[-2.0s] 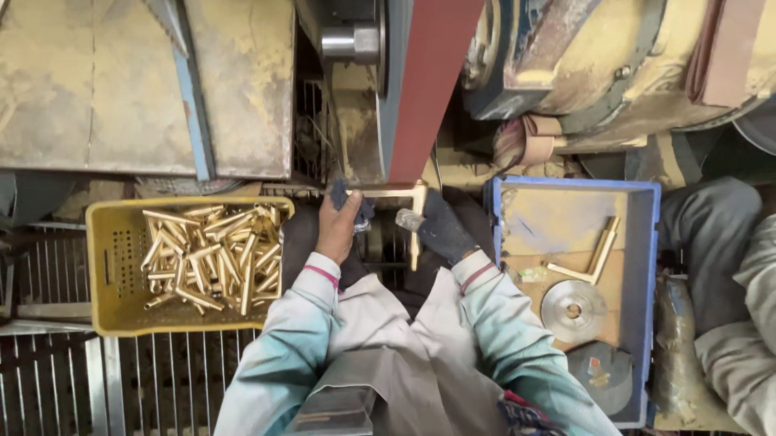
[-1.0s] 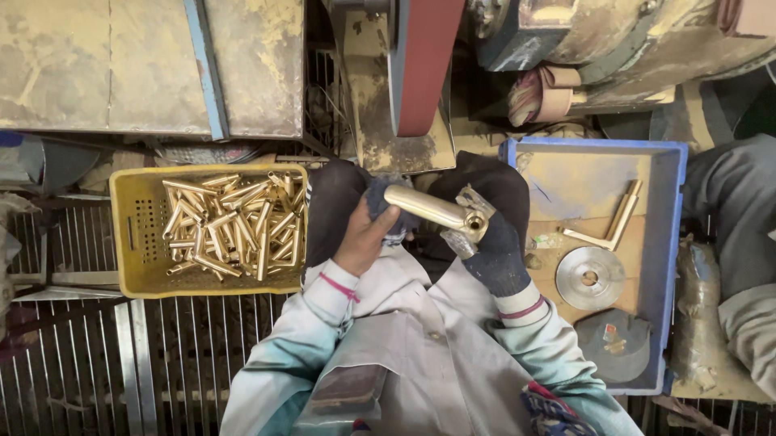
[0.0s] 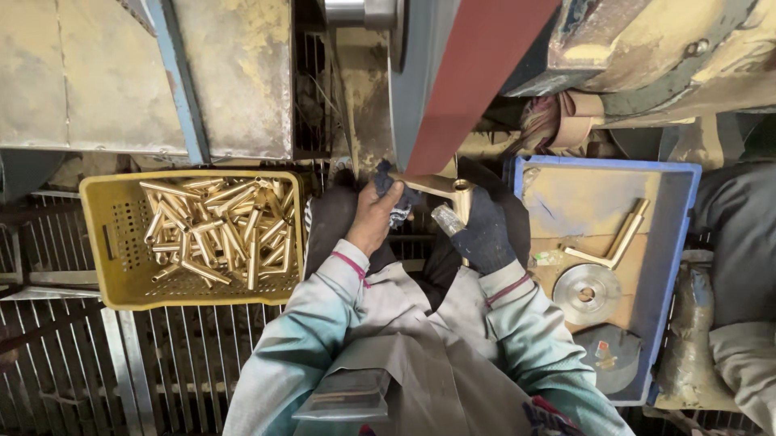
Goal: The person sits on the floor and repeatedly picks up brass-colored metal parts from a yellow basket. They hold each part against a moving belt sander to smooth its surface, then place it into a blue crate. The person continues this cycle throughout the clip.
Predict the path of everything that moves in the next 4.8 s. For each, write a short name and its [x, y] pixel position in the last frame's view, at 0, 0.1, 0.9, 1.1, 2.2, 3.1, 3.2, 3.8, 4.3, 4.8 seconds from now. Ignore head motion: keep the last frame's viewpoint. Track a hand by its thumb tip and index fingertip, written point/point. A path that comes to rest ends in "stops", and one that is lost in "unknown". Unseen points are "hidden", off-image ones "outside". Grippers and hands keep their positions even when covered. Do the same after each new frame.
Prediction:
L-shaped brass handle: [444, 190] [439, 186] [442, 189] [436, 185] [438, 185] [427, 191] [434, 187] [477, 247] [468, 309] [472, 313]
dark blue rag: [390, 188] [385, 186] [387, 184] [383, 183] [382, 180] [371, 177] [377, 177] [402, 231] [374, 307] [381, 319]
left hand: [401, 178]/[407, 176] [395, 176]/[401, 176] [398, 171]/[403, 172] [394, 169]/[398, 169] [396, 162]/[396, 164] [382, 165]/[385, 163] [389, 162]/[393, 163] [430, 248]/[424, 218] [412, 335]/[403, 283] [421, 348]/[409, 292]
right hand: [436, 212]/[459, 187] [431, 209]/[451, 187] [432, 206]/[447, 185] [427, 203]/[438, 184] [421, 198]/[435, 192] [405, 193]/[421, 191] [411, 195]/[427, 192] [477, 274]/[503, 236] [472, 307]/[482, 272] [476, 311]/[488, 266]

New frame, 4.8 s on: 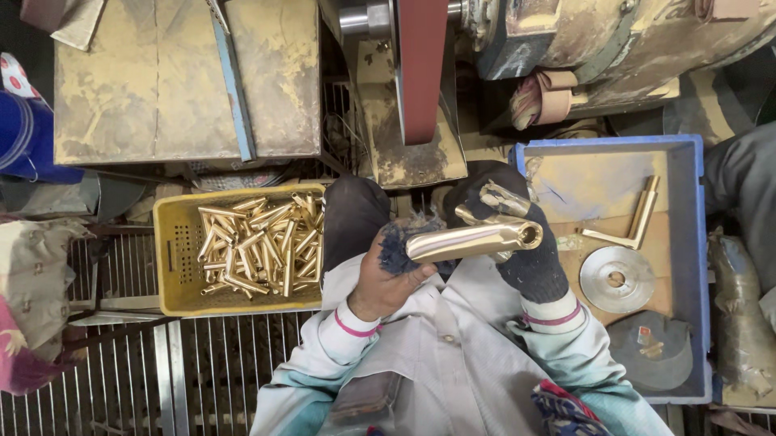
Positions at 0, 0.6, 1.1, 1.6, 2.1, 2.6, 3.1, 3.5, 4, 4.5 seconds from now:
L-shaped brass handle: [477, 240] [456, 173] [447, 145] [444, 144] [431, 142] [440, 145] [458, 148] [451, 143] [506, 209] [464, 241]
dark blue rag: [395, 248] [412, 184] [410, 170] [400, 170] [391, 169] [394, 167] [410, 171] [404, 162] [416, 228] [384, 260]
left hand: [432, 272]/[419, 226] [426, 187]/[433, 178] [421, 164]/[424, 160] [409, 158]/[412, 160] [401, 156]/[405, 160] [406, 155]/[409, 158] [422, 159]/[426, 156] [417, 145]/[422, 145] [447, 246]/[437, 207] [418, 277]/[405, 239]
right hand: [481, 241]/[486, 199] [465, 204]/[482, 165] [453, 182]/[474, 165] [438, 176]/[452, 160] [427, 174]/[437, 166] [430, 177]/[442, 172] [445, 179]/[455, 174] [435, 169]/[447, 170] [501, 224]/[525, 181] [471, 231]/[482, 182]

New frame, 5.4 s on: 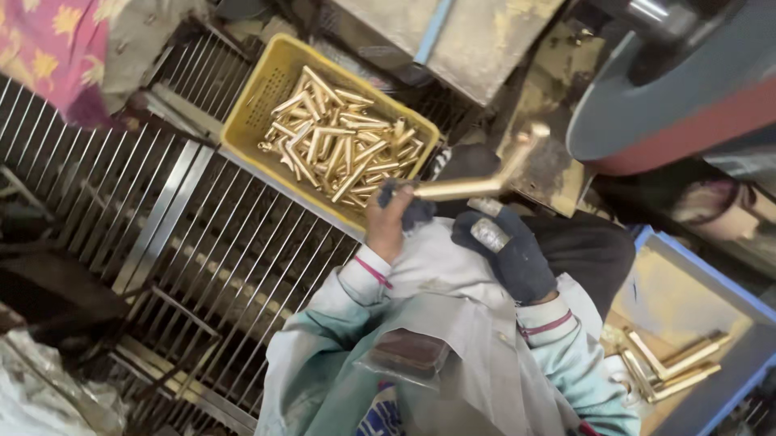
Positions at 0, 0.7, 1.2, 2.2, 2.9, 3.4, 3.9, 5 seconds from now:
L-shaped brass handle: [479, 182] [314, 137] stops
L-shaped brass handle: [679, 358] [679, 358] [679, 358] [679, 358] [669, 365] [655, 324] [547, 282] [509, 217]
dark blue rag: [404, 202] [275, 174] [382, 184] [444, 157] [444, 155] [448, 156] [499, 246] [490, 224]
left hand: [407, 187]/[407, 181] [288, 152]/[273, 154] [402, 176]/[389, 163] [459, 162]/[457, 135] [456, 163]/[453, 133] [463, 161]/[460, 136] [501, 252]/[510, 238] [505, 194]/[506, 199]
right hand: [483, 224]/[473, 203] [478, 224]/[471, 206] [483, 224]/[475, 205] [635, 304]/[650, 303] [661, 343]/[665, 330] outside [640, 305]/[623, 273] [556, 210]/[557, 204]

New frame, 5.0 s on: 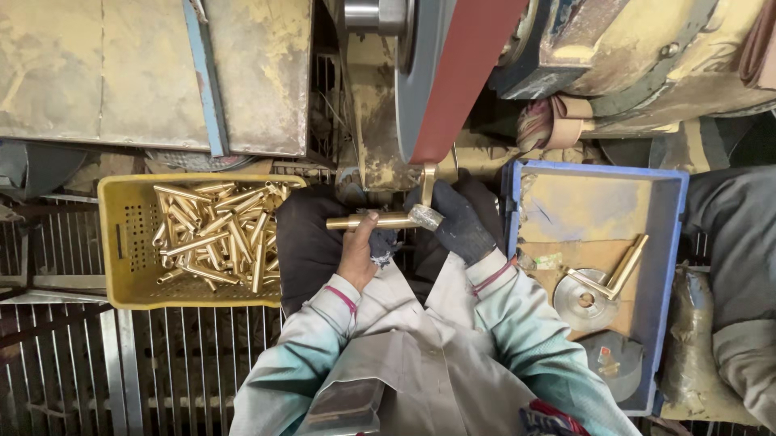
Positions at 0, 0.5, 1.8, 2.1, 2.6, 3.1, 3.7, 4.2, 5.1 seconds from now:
L-shaped brass handle: [400, 219] [397, 241] [394, 220] [391, 240] [389, 205] [400, 231] [393, 289] [397, 250] [392, 211]
dark blue rag: [380, 243] [379, 264] [378, 242] [375, 261] [375, 227] [372, 253] [374, 292] [382, 272] [380, 229]
left hand: [374, 211]/[381, 211] [373, 234]/[383, 238] [371, 208]/[379, 212] [368, 227]/[377, 233] [367, 189]/[375, 196] [365, 229]/[369, 216] [378, 313]/[377, 262] [378, 255]/[382, 243] [375, 198]/[374, 195]
right hand: [413, 211]/[413, 202] [410, 219]/[409, 214] [410, 209]/[410, 200] [403, 217]/[407, 207] [406, 181]/[402, 177] [416, 260]/[422, 224] [424, 280]/[420, 248] [438, 216]/[416, 208] [431, 183]/[413, 196]

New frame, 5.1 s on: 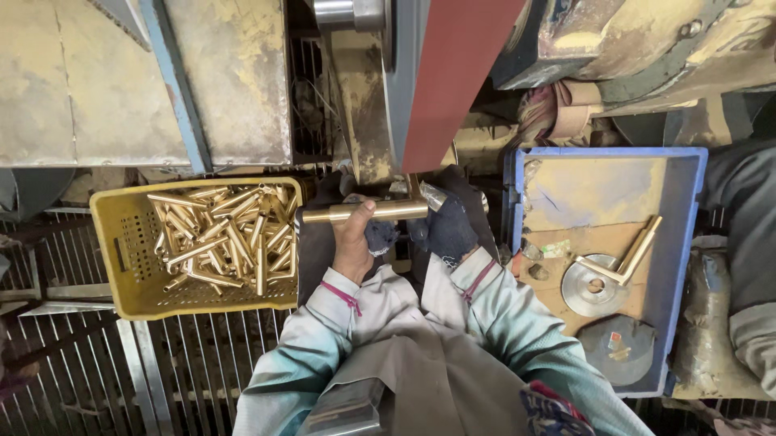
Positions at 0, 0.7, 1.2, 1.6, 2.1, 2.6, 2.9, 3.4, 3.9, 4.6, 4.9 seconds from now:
L-shaped brass handle: [390, 211] [389, 189] [380, 175] [387, 216] [411, 316] [404, 335] [398, 359] [392, 378] [394, 326] [388, 210] [386, 201]
dark blue rag: [378, 235] [381, 214] [378, 197] [385, 242] [371, 353] [358, 371] [353, 364] [339, 375] [373, 347] [376, 236] [378, 227]
left hand: [370, 203]/[369, 199] [371, 180]/[378, 179] [366, 161]/[376, 163] [365, 205]/[369, 203] [410, 352]/[388, 332] [398, 377]/[378, 347] [374, 386]/[376, 352] [362, 404]/[368, 374] [370, 333]/[374, 313] [364, 203]/[366, 200] [367, 195]/[370, 192]
right hand: [428, 184]/[410, 199] [415, 179]/[406, 189] [395, 182]/[392, 177] [415, 218]/[409, 213] [436, 275]/[413, 264] [417, 336]/[416, 292] [430, 345]/[419, 303] [435, 346]/[421, 308] [425, 287]/[409, 259] [421, 189]/[420, 189] [424, 177]/[411, 179]

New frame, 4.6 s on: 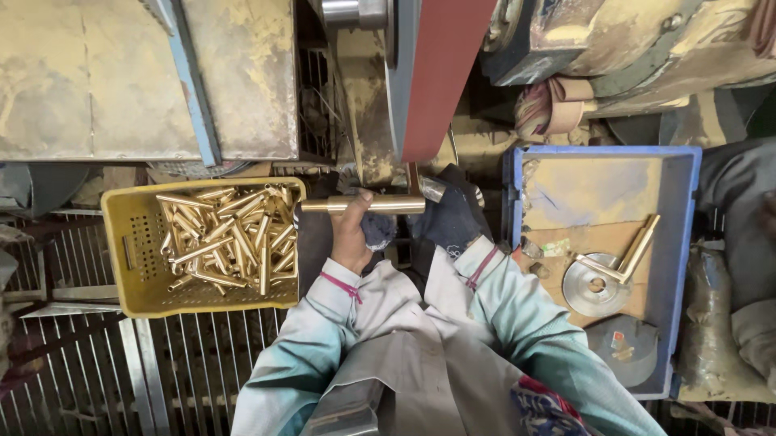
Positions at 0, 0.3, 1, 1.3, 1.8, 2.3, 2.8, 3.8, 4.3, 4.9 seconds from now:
L-shaped brass handle: [390, 203] [388, 195] [383, 168] [401, 269] [422, 294] [454, 278] [462, 241] [416, 220] [417, 188] [415, 179]
dark blue rag: [378, 229] [380, 221] [381, 190] [371, 275] [402, 313] [347, 292] [308, 255] [374, 254] [384, 216] [362, 197]
left hand: [367, 196]/[369, 194] [370, 189]/[373, 187] [369, 152]/[377, 158] [395, 276]/[382, 264] [435, 324]/[423, 318] [369, 289]/[350, 265] [330, 256]/[311, 243] [397, 262]/[380, 229] [404, 219]/[385, 193] [372, 192]/[364, 179]
right hand: [422, 183]/[422, 183] [425, 171]/[412, 174] [408, 159]/[399, 166] [440, 273]/[415, 263] [408, 327]/[397, 295] [422, 295]/[413, 259] [440, 266]/[434, 236] [429, 220]/[429, 187] [416, 201]/[411, 174] [407, 206]/[411, 175]

